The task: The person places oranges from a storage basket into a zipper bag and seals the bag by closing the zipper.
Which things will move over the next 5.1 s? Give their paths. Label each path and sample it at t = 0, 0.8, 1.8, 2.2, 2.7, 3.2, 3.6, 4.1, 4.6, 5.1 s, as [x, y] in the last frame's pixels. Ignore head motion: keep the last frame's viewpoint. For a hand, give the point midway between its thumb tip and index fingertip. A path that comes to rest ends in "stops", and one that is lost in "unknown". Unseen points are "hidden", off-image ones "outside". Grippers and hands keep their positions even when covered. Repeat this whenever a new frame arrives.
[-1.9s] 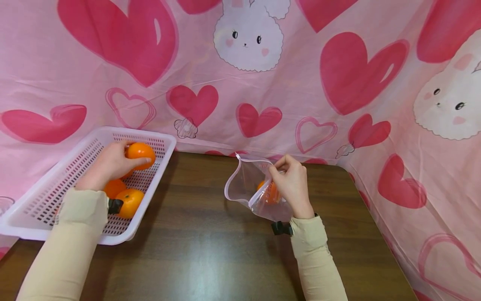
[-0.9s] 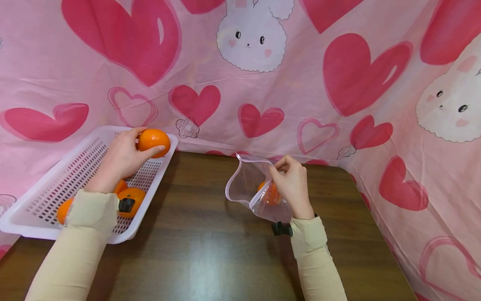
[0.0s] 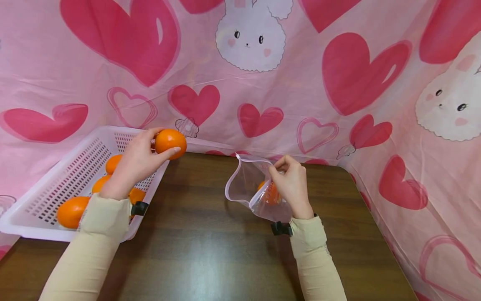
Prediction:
orange: [171, 144] [185, 150] [207, 165] [216, 171] [223, 174] [234, 176] [241, 180] [245, 184] [250, 188] [260, 195]
left hand: [168, 138] [183, 145] [208, 162] [216, 170] [223, 173] [235, 174] [242, 179] [247, 185] [253, 189] [260, 195]

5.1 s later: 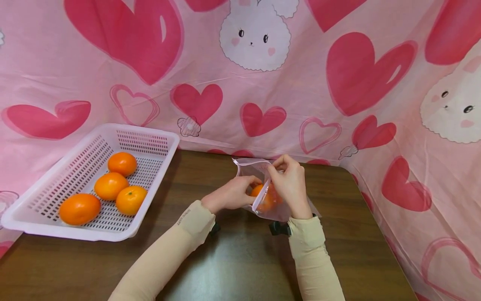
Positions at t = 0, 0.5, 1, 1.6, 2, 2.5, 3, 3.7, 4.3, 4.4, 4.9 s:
orange: [262, 195] [273, 200] [277, 206] [279, 202] [274, 197] stops
left hand: [262, 195] [264, 198] [268, 206] [266, 205] [259, 194] [249, 191] [242, 186] [231, 172] [222, 160] [221, 157] [210, 145]

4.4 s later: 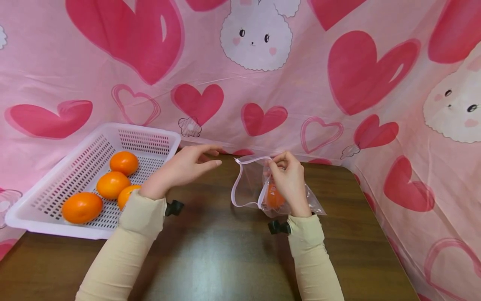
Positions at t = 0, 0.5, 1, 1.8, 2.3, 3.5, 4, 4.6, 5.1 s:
left hand: [221, 157] [211, 145] [194, 131] [166, 123] [151, 122] [136, 136] [136, 145] [129, 159] [128, 158]

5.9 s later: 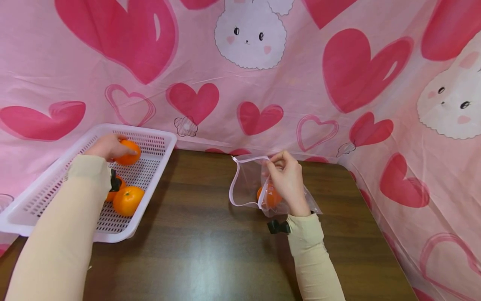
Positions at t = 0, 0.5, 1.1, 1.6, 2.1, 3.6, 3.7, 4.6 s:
orange: [127, 152] [132, 148] [134, 145] [145, 136] [154, 131] [181, 136] [183, 137] [200, 152]
left hand: [129, 147] [133, 143] [133, 136] [144, 127] [154, 121] [179, 128] [181, 130] [199, 146]

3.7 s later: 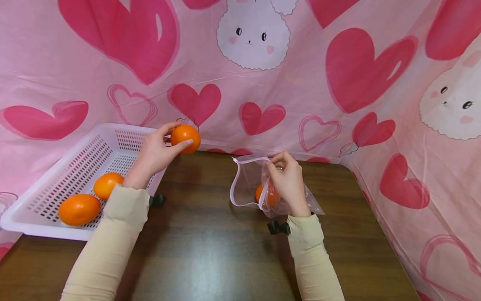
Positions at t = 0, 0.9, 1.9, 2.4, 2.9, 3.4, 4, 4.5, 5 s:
orange: [186, 139] [203, 154] [233, 175] [245, 185] [250, 189] [251, 189] [261, 197] [273, 194] [270, 189]
left hand: [183, 132] [202, 147] [232, 172] [246, 183] [251, 186] [254, 186] [257, 194] [264, 198] [256, 195]

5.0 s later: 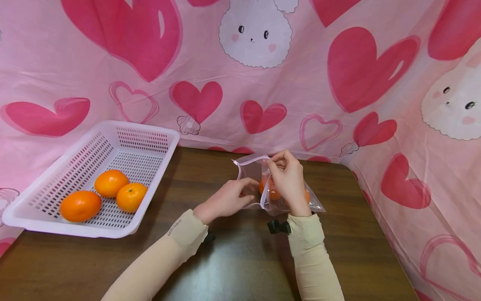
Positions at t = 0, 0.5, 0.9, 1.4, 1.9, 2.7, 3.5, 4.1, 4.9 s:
left hand: [256, 193] [247, 187] [241, 182] [235, 177] [226, 167] [208, 155] [182, 142] [163, 138] [144, 157]

